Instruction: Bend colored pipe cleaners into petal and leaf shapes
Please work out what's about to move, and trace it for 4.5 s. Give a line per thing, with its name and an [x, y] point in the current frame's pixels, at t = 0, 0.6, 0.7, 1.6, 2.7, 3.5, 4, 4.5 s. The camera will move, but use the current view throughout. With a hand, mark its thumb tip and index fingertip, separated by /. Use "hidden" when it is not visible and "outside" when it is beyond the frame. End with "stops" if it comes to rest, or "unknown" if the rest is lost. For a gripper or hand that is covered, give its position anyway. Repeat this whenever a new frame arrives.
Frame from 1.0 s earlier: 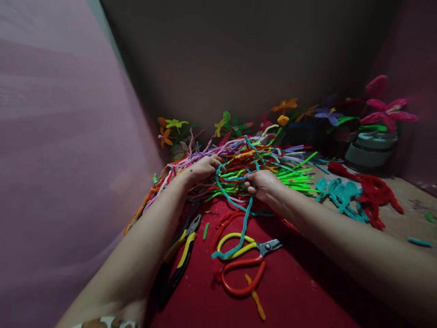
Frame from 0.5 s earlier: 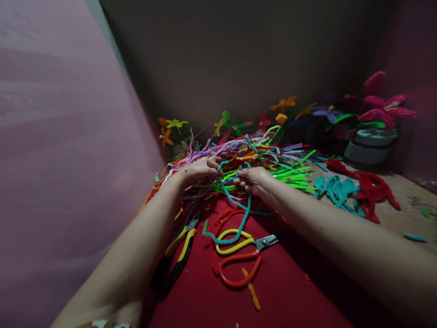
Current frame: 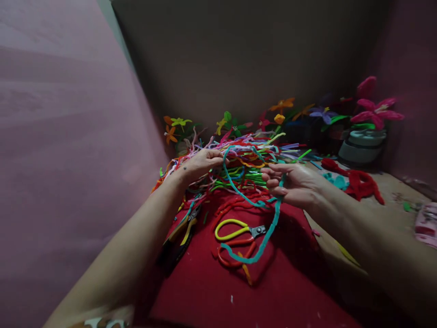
teal pipe cleaner: [277, 211] [284, 265] [285, 266] [287, 254] [296, 234] [267, 219] [264, 217] [277, 207]
curved teal pipe cleaner: [230, 182] [213, 184] [215, 189] stops
left hand: [226, 162]/[229, 165] [259, 179]/[262, 181] [270, 181]/[271, 184] [277, 179]/[280, 174] [293, 294]/[314, 291] [195, 192]/[204, 194] [189, 187]/[194, 188] [279, 203]/[277, 203]
right hand: [269, 169]/[268, 170] [272, 215]/[269, 221] [273, 214]/[270, 221] [278, 217]/[273, 218] [295, 192]/[296, 189] [307, 184]/[313, 188] [313, 180]/[323, 190] [319, 177]/[321, 176]

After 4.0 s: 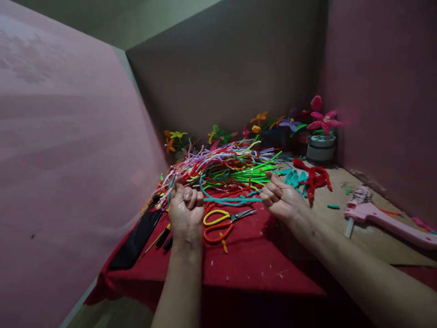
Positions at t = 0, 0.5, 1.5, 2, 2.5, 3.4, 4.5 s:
teal pipe cleaner: [232, 200] [244, 195] [248, 186] [246, 186] [250, 184] [244, 187] [243, 186]
left hand: [178, 182]/[182, 181] [240, 190]/[242, 191] [247, 181]/[243, 183] [250, 185]/[249, 186] [253, 188]/[254, 193] [246, 182]/[245, 188] [244, 181]/[240, 189]
right hand: [271, 174]/[275, 180] [276, 172]/[275, 170] [252, 178]/[250, 176] [250, 195]/[244, 199] [254, 200]/[249, 206] [250, 190]/[246, 191] [249, 192]/[249, 191]

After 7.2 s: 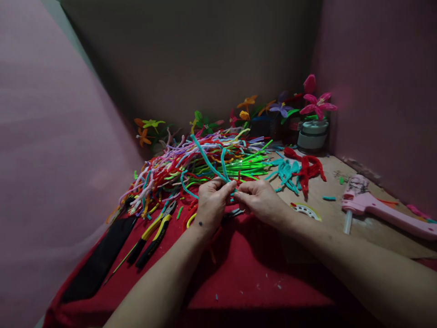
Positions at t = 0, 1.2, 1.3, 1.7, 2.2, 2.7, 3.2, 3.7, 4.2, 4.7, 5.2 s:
teal pipe cleaner: [229, 183] [231, 188] [232, 189] [232, 187] [235, 183] [232, 190] [234, 186] [227, 189] [230, 187] [238, 184] [230, 192]
left hand: [236, 181]/[228, 195] [235, 179]/[228, 185] [234, 179]/[228, 185] [234, 179]/[228, 187] [236, 185]/[237, 183] [234, 198]/[233, 202] [235, 186]/[231, 193] [234, 189]/[234, 190] [229, 184]/[228, 191] [226, 192]/[229, 194] [222, 191]/[225, 196]
right hand: [235, 195]/[241, 207] [232, 192]/[235, 197] [232, 194]/[234, 198] [234, 193]/[234, 198] [238, 190]/[241, 195] [236, 199]/[239, 203] [242, 188]/[238, 192] [237, 190]/[235, 195] [234, 190]/[235, 197] [239, 191]/[240, 200] [239, 188]/[232, 191]

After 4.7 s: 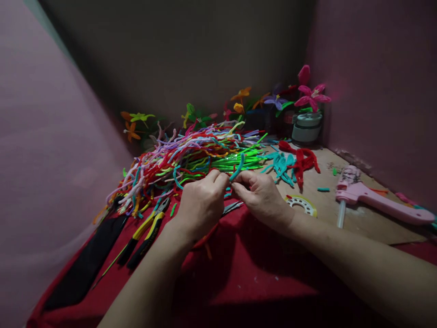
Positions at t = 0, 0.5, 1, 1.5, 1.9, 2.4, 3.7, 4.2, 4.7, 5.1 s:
teal pipe cleaner: [233, 178] [225, 186] [229, 186] [230, 183] [229, 182] [225, 181] [229, 179] [226, 175] [225, 175] [231, 185]
left hand: [221, 186]/[224, 189] [217, 185]/[220, 191] [225, 183]/[225, 188] [231, 181]/[227, 183] [230, 176]/[225, 178] [221, 170]/[220, 177] [226, 168]/[227, 172] [233, 180]/[234, 179] [231, 173]/[227, 176] [229, 175]/[226, 181]
right hand: [235, 185]/[236, 194] [234, 181]/[227, 185] [230, 188]/[232, 193] [232, 183]/[233, 187] [230, 184]/[231, 191] [226, 187]/[233, 200] [229, 184]/[230, 198] [227, 184]/[234, 200] [230, 187]/[233, 203] [230, 191]/[232, 206]

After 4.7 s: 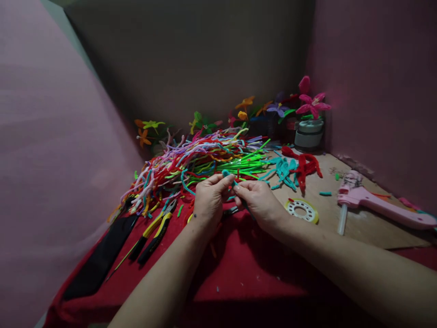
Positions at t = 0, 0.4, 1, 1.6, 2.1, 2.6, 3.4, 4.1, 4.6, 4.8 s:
teal pipe cleaner: [230, 178] [235, 187] [232, 197] [242, 175] [244, 178] [238, 182] [240, 187] stops
left hand: [235, 176]/[232, 179] [234, 178]/[231, 184] [237, 184]/[226, 191] [243, 186]/[240, 175] [244, 192]/[253, 189] [235, 188]/[233, 193] [233, 197]/[232, 204] stops
right hand: [234, 189]/[237, 203] [234, 193]/[236, 207] [233, 195]/[237, 201] [243, 177]/[247, 176] [240, 182]/[246, 181] [241, 190]/[243, 186] [240, 198]/[240, 196] [239, 197]/[237, 196] [241, 197]/[240, 199] [238, 197]/[239, 200]

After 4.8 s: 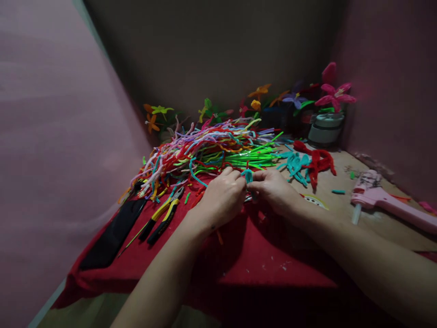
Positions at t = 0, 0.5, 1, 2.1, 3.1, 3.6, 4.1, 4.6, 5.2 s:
teal pipe cleaner: [248, 177] [253, 177] [250, 176] [251, 177] [255, 176] [248, 171] stops
left hand: [245, 189]/[243, 193] [248, 184]/[253, 178] [248, 183]/[252, 182] [233, 202]/[233, 204] [253, 179]/[248, 185] [246, 176]/[243, 181] [248, 179]/[243, 183] [248, 181]/[244, 184] [248, 184]/[245, 183]
right hand: [248, 188]/[248, 191] [248, 187]/[250, 192] [250, 175]/[252, 178] [250, 173]/[254, 176] [255, 165]/[259, 174] [246, 180]/[253, 183] [250, 171]/[254, 172] [249, 175]/[249, 178] [250, 176]/[250, 181]

